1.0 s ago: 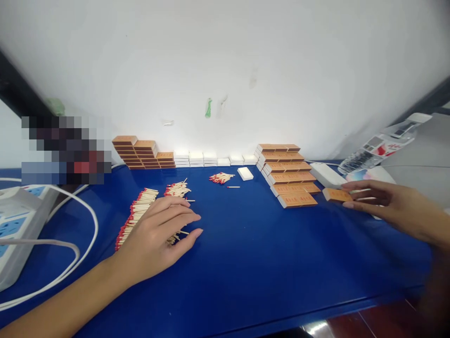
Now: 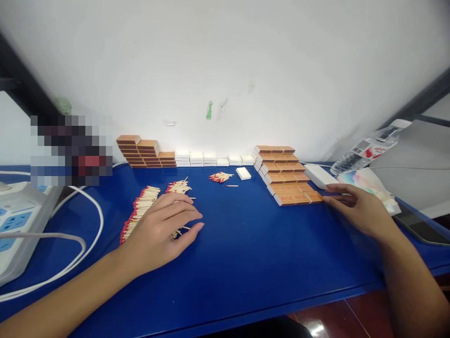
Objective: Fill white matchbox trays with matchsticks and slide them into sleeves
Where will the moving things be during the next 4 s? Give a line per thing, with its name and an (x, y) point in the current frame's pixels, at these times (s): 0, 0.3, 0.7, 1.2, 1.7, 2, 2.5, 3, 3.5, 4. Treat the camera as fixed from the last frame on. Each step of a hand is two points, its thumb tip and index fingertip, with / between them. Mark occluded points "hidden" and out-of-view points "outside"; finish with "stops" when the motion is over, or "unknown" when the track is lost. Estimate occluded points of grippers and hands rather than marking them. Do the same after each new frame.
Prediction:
orange matchbox: (314, 196) (315, 197) (310, 196) (305, 192) (307, 193) stops
white matchbox tray: (243, 174) (243, 174) (243, 174) (243, 174) (243, 174) (243, 174) (243, 174) (231, 176) (208, 219) (208, 219)
left hand: (199, 224)/(203, 220) (199, 224)/(203, 223) (198, 226)/(201, 226) (199, 228)/(202, 227) (199, 228)/(202, 230) (199, 229)/(202, 231) (199, 230)/(200, 230) (196, 224)/(198, 219) (199, 231)/(207, 213) (201, 235)/(206, 223)
right hand: (324, 198)/(325, 189) (289, 200)/(336, 186) (275, 201)/(323, 186) (272, 194)/(316, 178) (270, 191)/(308, 177) (269, 190)/(304, 177) (257, 176)/(258, 179) (234, 180)/(236, 184) (226, 182)/(220, 172) (218, 183)/(213, 175)

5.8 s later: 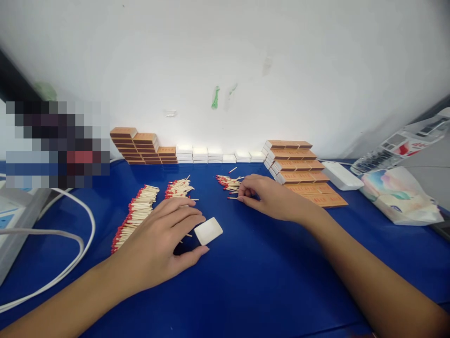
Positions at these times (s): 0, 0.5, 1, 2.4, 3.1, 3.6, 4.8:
red-tipped matchstick: (233, 198) (236, 197) (228, 204) (210, 232) stops
few red-tipped matchsticks: hidden hidden hidden hidden (232, 193) (232, 193) (222, 202)
left hand: (205, 243)/(209, 223) (204, 244)/(203, 229) (202, 238)/(200, 225) (203, 234)/(202, 222) (202, 236)/(202, 223) (202, 236)/(202, 223) (201, 234)/(201, 219)
right hand: (242, 197)/(245, 202) (240, 195)/(243, 199) (234, 201)/(236, 207) (220, 218)/(220, 220) (242, 194)/(243, 198) (238, 194)/(243, 199) (230, 200)/(232, 203)

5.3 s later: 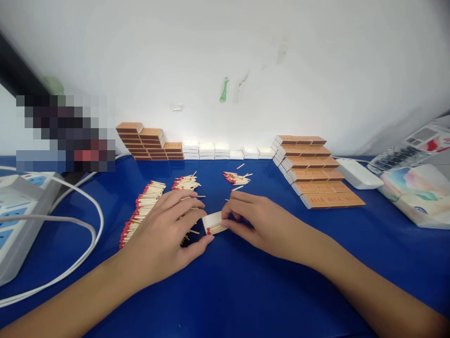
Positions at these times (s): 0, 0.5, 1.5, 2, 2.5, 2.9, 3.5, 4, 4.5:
red-tipped matchstick: (238, 188) (238, 188) (238, 188) (236, 191) (236, 191) (214, 218) hidden hidden hidden
right hand: (227, 219)/(227, 223) (233, 201)/(242, 206) (239, 201)/(240, 207) (242, 188)/(241, 191) (243, 188)/(242, 194) (225, 214)/(222, 219) (246, 186)/(244, 188) (246, 187)/(244, 189) (245, 188)/(248, 193)

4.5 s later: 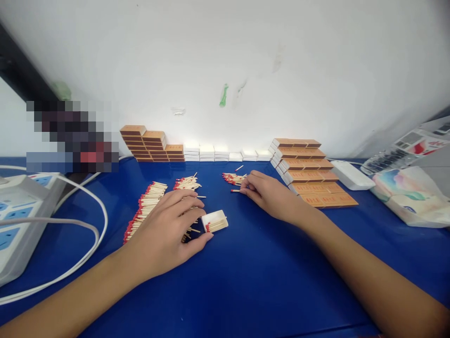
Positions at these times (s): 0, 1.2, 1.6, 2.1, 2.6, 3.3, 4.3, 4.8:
few red-tipped matchsticks: hidden (238, 185) (238, 187) (238, 192) (232, 196) (218, 224) hidden hidden
red-tipped matchstick: hidden hidden hidden (238, 187) hidden hidden (230, 208) hidden
right hand: (244, 189)/(247, 193) (244, 187)/(243, 187) (246, 187)/(248, 192) (246, 191)/(249, 192) (240, 195)/(242, 200) (228, 219)/(229, 222) (235, 203)/(237, 204) (245, 185)/(244, 183)

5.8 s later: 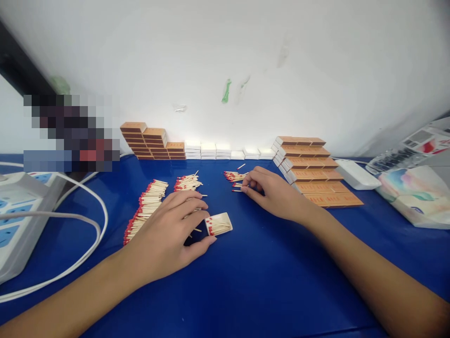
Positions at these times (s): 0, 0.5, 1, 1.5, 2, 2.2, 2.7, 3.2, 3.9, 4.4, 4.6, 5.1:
few red-tipped matchsticks: (238, 189) (239, 189) (238, 188) (220, 219) hidden hidden hidden hidden hidden hidden hidden hidden
few red-tipped matchsticks: hidden hidden hidden hidden hidden hidden (238, 193) (240, 186) (225, 208) (219, 222) hidden hidden
right hand: (245, 187)/(246, 191) (248, 185)/(249, 189) (247, 186)/(250, 191) (231, 211)/(232, 214) (231, 216)/(233, 215) (233, 220)/(233, 218) (247, 191)/(249, 196) (248, 184)/(249, 187) (235, 204)/(236, 210) (231, 203)/(228, 204) (248, 182)/(243, 175) (250, 183)/(251, 188)

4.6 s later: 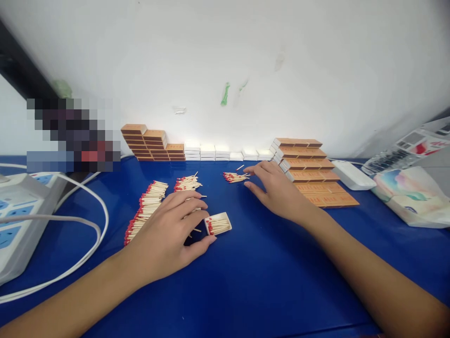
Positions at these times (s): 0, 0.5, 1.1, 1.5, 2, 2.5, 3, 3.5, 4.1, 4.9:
red-tipped matchstick: hidden (238, 192) (236, 192) (236, 194) (226, 208) (217, 223) (218, 226) hidden hidden hidden
right hand: (247, 183)/(241, 175) (249, 184)/(250, 188) (243, 189)/(246, 195) (241, 193)/(244, 196) (236, 204)/(237, 207) (224, 224)/(224, 225) (218, 229)/(216, 231) (245, 191)/(244, 189) (242, 192)/(242, 193) (244, 193)/(245, 196)

